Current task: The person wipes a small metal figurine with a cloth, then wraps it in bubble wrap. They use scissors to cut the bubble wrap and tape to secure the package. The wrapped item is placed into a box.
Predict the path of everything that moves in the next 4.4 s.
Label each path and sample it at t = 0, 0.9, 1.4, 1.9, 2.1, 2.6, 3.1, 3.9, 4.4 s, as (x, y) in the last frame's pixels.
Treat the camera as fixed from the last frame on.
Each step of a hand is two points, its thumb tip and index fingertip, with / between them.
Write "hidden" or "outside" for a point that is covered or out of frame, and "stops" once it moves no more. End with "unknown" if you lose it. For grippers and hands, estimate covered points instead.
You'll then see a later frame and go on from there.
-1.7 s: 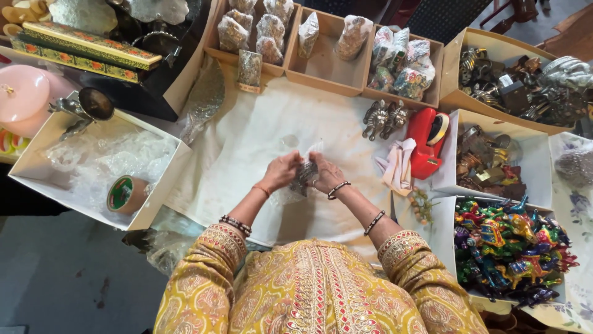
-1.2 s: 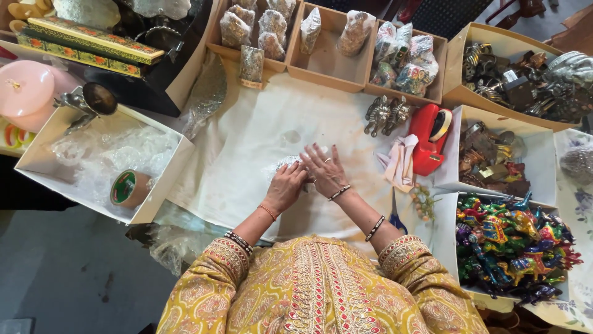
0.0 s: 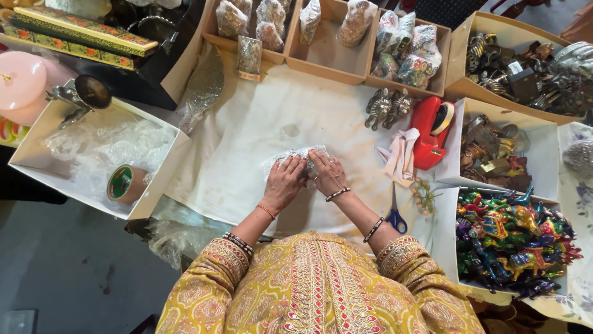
left hand: (304, 180)/(304, 159) (305, 179)/(304, 159) (300, 176)/(300, 159) (289, 192)/(289, 170) (292, 184)/(286, 156) (296, 169)/(294, 158) (306, 174)/(309, 158) stops
right hand: (311, 175)/(308, 152) (311, 174)/(308, 154) (308, 175)/(308, 153) (309, 175)/(307, 153) (308, 176)/(308, 154) (309, 177)/(308, 154) (337, 155)/(336, 150) (329, 159)/(331, 166) (329, 171)/(327, 167)

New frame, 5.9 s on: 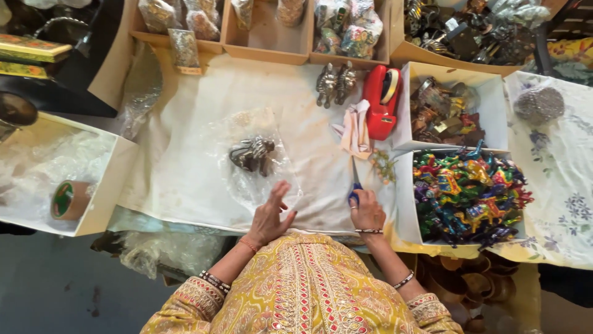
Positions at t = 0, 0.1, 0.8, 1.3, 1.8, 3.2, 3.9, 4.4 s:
blue-handled scissors: (356, 186) (356, 185) (355, 200) (319, 235) (314, 237) (306, 216) (304, 206) (302, 199)
left hand: (297, 213)/(293, 190) (294, 212)/(279, 181) (293, 227)/(296, 211) (294, 239)/(297, 214) stops
right hand: (352, 200)/(357, 192) (350, 202)/(357, 191) (354, 212)/(360, 205) (322, 246)/(320, 239) (316, 247)/(312, 246) (307, 222)/(302, 223) (306, 210)/(301, 215) (303, 204)/(299, 206)

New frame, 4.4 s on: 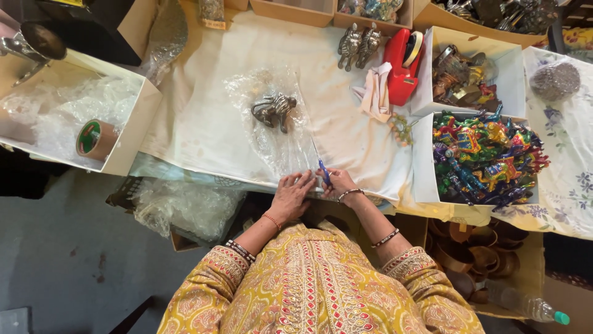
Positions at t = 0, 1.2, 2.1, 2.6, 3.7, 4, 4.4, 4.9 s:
bubble wrap sheet: (275, 124) (273, 124) (271, 123) (271, 121) (274, 118) (275, 119) (272, 118) (262, 108)
blue-handled scissors: (322, 165) (313, 129) (309, 106) (305, 92) (310, 60) (338, 83) (340, 89) (340, 89)
thin bubble wrap strip: hidden hidden hidden hidden (305, 106) (305, 106) (305, 106) (296, 146)
left hand: (307, 204)/(312, 178) (305, 205)/(312, 181) (305, 201)/(312, 181) (304, 196)/(312, 179) (304, 192)/(312, 177) (305, 195)/(311, 178) (302, 196)/(308, 180) (305, 166)/(287, 130)
right hand: (321, 171)/(316, 173) (312, 136)/(308, 143) (306, 117)/(302, 122) (305, 103)/(300, 108) (310, 77)/(313, 73) (342, 103)/(350, 93) (314, 115)/(302, 106) (304, 154)/(307, 152)

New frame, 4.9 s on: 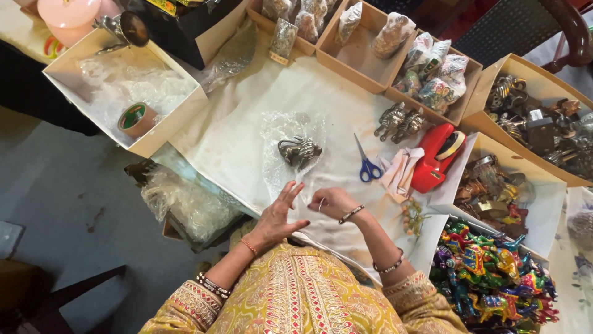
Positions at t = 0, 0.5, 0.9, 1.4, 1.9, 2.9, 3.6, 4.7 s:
thin bubble wrap strip: (307, 197) (308, 192) (246, 126) (143, 66) hidden hidden hidden hidden
left hand: (306, 221)/(302, 183) (304, 211)/(303, 211) (240, 147)/(245, 143) (151, 82)/(149, 80) (140, 91)/(126, 74) (296, 200)/(295, 163) (287, 148)/(289, 153) (286, 162)/(288, 155)
right hand: (311, 207)/(315, 205) (335, 187)/(332, 192) (341, 185)/(336, 187) (351, 193)/(349, 195) (353, 193)/(352, 198) (316, 177)/(319, 176) (331, 154)/(331, 157) (307, 168)/(307, 156)

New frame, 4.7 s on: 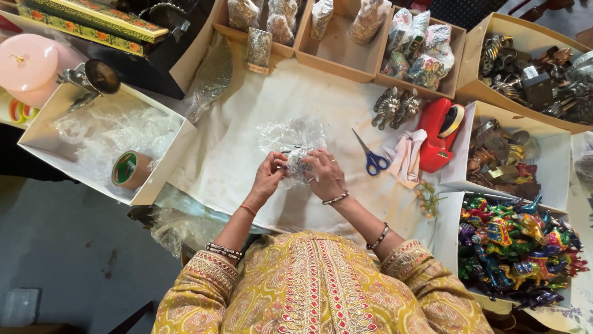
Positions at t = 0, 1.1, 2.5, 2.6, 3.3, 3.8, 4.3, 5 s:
bubble wrap sheet: (294, 151) (292, 147) (299, 149) (299, 149) (304, 149) (306, 153) (299, 157) (299, 162)
left hand: (286, 168)/(286, 161) (285, 159)/(284, 159) (302, 166)/(304, 151) (302, 165)/(304, 150) (292, 129)/(290, 106) (307, 144)/(304, 140) (307, 165)/(316, 159) (277, 163)/(279, 157)
right hand: (309, 170)/(306, 159) (304, 171)/(300, 160) (323, 147)/(329, 141) (326, 146)/(330, 136) (309, 164)/(306, 153) (316, 164)/(308, 153) (318, 163)/(325, 134) (311, 167)/(308, 153)

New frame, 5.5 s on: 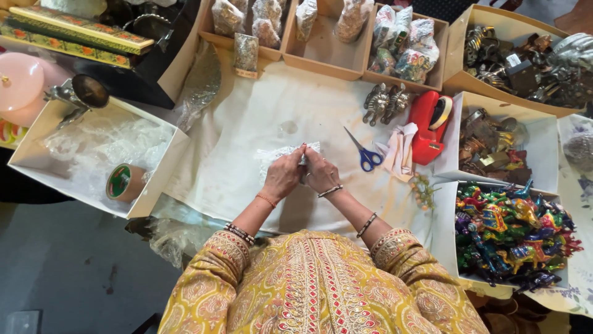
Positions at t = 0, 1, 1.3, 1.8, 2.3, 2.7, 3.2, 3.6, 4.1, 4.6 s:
bubble wrap sheet: (288, 159) (288, 159) (287, 158) (293, 161) (291, 160) (295, 159) (299, 157) stops
left hand: (300, 168)/(303, 146) (307, 173)/(307, 157) (305, 168)/(305, 160) (298, 167)/(299, 162) (296, 167)/(298, 157) (296, 165)/(298, 161) (300, 165)/(300, 160) stops
right hand: (308, 167)/(305, 148) (311, 161)/(312, 159) (312, 162)/(313, 156) (310, 163)/(306, 150) (303, 164)/(304, 153) (315, 153)/(315, 148) (398, 168)/(396, 165) (444, 139)/(446, 140) (439, 135)/(438, 137) (432, 151)/(430, 155)

